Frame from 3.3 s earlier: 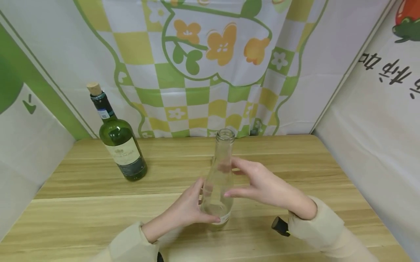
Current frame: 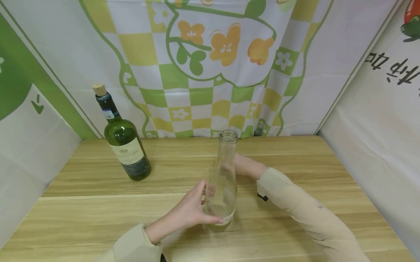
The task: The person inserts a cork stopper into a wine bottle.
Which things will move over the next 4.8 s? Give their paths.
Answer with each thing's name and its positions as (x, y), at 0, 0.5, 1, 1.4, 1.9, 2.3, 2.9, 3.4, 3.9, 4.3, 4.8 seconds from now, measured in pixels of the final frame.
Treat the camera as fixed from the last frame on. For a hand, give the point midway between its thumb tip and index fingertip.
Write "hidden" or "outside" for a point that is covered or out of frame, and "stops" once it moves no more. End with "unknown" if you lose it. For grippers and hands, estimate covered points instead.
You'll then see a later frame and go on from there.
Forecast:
tan cork stopper: hidden hidden hidden hidden (250, 114) (243, 118) (233, 126) (228, 130) (226, 135) stops

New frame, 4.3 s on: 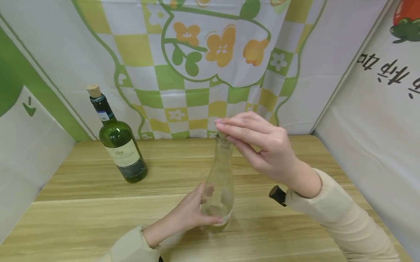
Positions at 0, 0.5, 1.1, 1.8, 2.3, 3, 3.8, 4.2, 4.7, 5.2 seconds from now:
clear glass wine bottle: (219, 187) (219, 188) (219, 188) (219, 188) (219, 188) (219, 187) (235, 184) (262, 176) (290, 164) (307, 142)
tan cork stopper: (222, 136) (223, 136) (223, 136) (226, 134) (226, 134) (226, 134) (246, 130) (283, 121) (324, 108) (346, 86)
left hand: (212, 200) (212, 201) (212, 201) (212, 200) (212, 200) (212, 201) (226, 198) (249, 190) (272, 179) (285, 158)
right hand: (217, 134) (214, 138) (214, 139) (223, 137) (224, 158) (218, 176) (231, 179) (258, 170) (287, 157) (303, 138)

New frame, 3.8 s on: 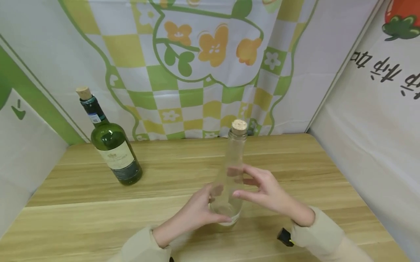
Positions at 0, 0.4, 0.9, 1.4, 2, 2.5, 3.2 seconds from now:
clear glass wine bottle: (230, 185) (257, 176) (284, 164) (301, 141) (303, 130) (299, 129) hidden
tan cork stopper: (239, 130) (276, 120) (316, 107) (338, 84) (332, 77) (321, 81) hidden
left hand: (221, 199) (245, 190) (267, 179) (280, 157) (280, 144) (277, 144) unknown
right hand: (225, 179) (252, 170) (281, 157) (297, 136) (297, 124) (293, 123) unknown

